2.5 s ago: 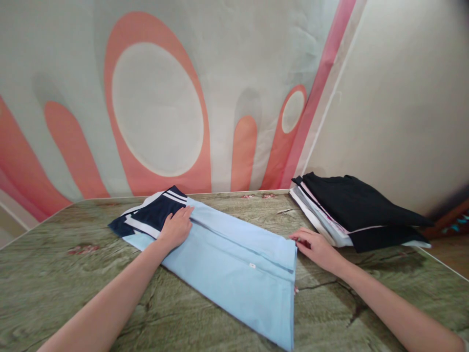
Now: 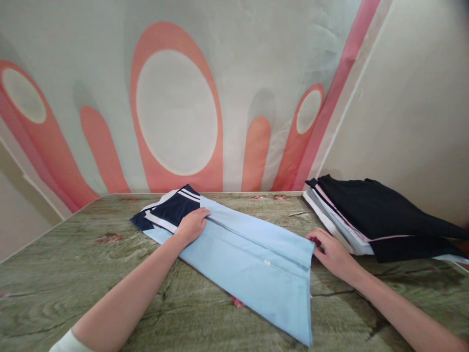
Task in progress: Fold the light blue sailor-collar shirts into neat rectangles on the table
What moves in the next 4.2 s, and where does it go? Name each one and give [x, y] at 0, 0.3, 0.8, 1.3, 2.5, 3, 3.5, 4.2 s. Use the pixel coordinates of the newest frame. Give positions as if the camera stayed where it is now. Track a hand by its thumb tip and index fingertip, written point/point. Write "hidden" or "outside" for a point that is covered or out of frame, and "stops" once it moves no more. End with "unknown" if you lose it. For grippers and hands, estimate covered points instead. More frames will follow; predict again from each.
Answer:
light blue sailor-collar shirt: [233, 248] [233, 248] [236, 247] [237, 247] [242, 252] stops
left hand: [204, 219]/[211, 215] [205, 219]/[212, 214] [210, 221]/[215, 215] [202, 218]/[203, 208] [197, 211]/[198, 209] [190, 212]/[192, 209] [190, 213]/[193, 209] [232, 281]/[241, 254]
right hand: [313, 247]/[307, 244] [309, 249]/[310, 247] [320, 244]/[312, 239] [302, 262]/[290, 250] [297, 262]/[295, 262] [293, 298]/[300, 296] [311, 330]/[293, 306] [316, 279]/[327, 285]

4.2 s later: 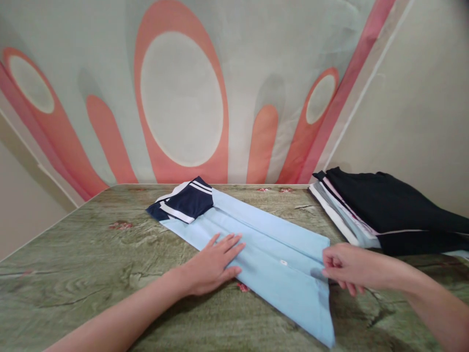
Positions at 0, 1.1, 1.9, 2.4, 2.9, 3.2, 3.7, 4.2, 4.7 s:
left hand: [238, 268]/[246, 244] [211, 243]/[212, 242] [212, 247]/[212, 245] [214, 255]/[223, 240] [218, 260]/[223, 250] [220, 263]/[226, 253] [223, 266]/[226, 257] [227, 284]/[240, 261] [231, 287]/[238, 252]
right hand: [320, 269]/[331, 274] [268, 239]/[261, 233] [221, 229]/[218, 226] [236, 266]/[224, 258] [252, 265]/[238, 259] [238, 243]/[233, 235] [235, 239]/[235, 240] [242, 246]/[242, 240] [265, 253]/[262, 246]

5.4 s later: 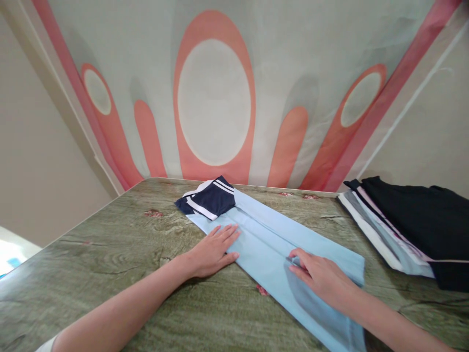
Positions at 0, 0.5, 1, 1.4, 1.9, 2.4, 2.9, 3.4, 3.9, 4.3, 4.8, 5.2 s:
light blue sailor-collar shirt: [270, 248] [270, 248] [270, 248] [273, 247] [283, 262] [258, 235] [243, 219] [242, 223] [240, 223] [240, 222] [249, 229] [248, 228]
left hand: [237, 256]/[241, 233] [243, 275]/[253, 247] [300, 332]/[311, 287] outside/[346, 331] [337, 345]/[337, 341] unknown
right hand: [294, 266]/[292, 261] [336, 298]/[320, 280] [358, 251]/[352, 249] [338, 250]/[337, 241] [370, 286]/[369, 284] unknown

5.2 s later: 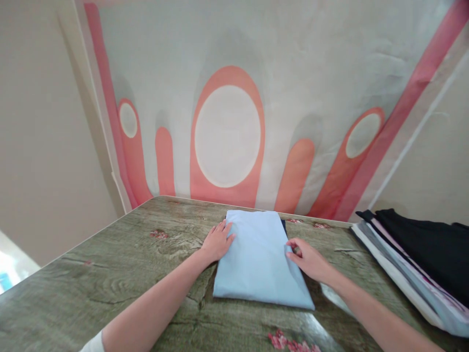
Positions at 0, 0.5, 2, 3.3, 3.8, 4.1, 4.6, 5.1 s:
light blue sailor-collar shirt: [259, 257] [259, 255] [259, 243] [259, 244] [267, 229] [268, 300] [259, 290] [258, 270]
left hand: [234, 235]/[232, 224] [276, 296]/[279, 265] [242, 231]/[238, 220] [247, 210]/[247, 211] [251, 197]/[255, 201] outside [247, 235]/[246, 221] [248, 219]/[240, 207]
right hand: [290, 253]/[288, 247] [290, 248]/[287, 245] [279, 213]/[280, 205] [272, 215]/[269, 213] [294, 206]/[288, 203] unknown

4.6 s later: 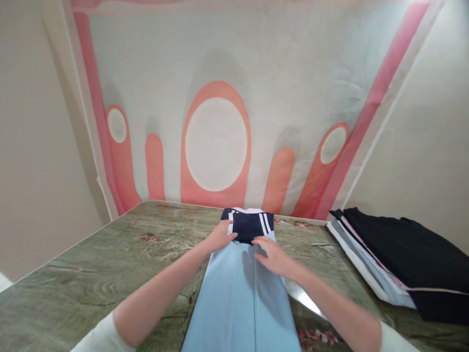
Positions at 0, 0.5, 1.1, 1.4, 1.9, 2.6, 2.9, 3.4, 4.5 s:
light blue sailor-collar shirt: [245, 284] [246, 266] [246, 263] [246, 262] [248, 261] [247, 259] [247, 255] [246, 267] [246, 267]
left hand: [235, 235]/[235, 223] [236, 220]/[229, 210] [237, 215]/[236, 217] [234, 213]/[234, 215] [231, 218]/[232, 219] [229, 222]/[224, 210] [232, 221]/[235, 219] [241, 227]/[236, 218] [239, 225]/[234, 216]
right hand: [257, 254]/[251, 243] [279, 222]/[276, 219] [280, 224]/[276, 219] [280, 224]/[276, 219] [274, 220]/[271, 213] [265, 223]/[265, 217] [266, 218]/[266, 213] stops

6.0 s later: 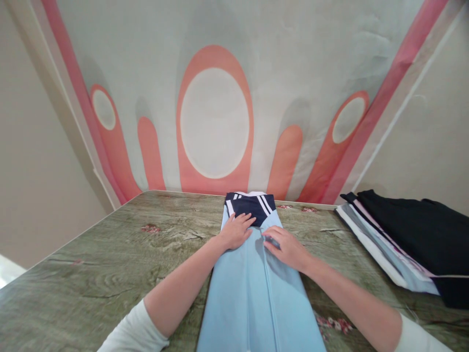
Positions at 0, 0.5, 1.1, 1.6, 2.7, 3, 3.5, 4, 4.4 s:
light blue sailor-collar shirt: [255, 272] [255, 272] [255, 272] [255, 272] [258, 268] [257, 261] [258, 226] [256, 228] [255, 229]
right hand: [265, 245]/[261, 238] [263, 263]/[257, 257] [268, 288]/[258, 261] [307, 341]/[279, 309] [297, 319]/[285, 312] [295, 314]/[273, 314] unknown

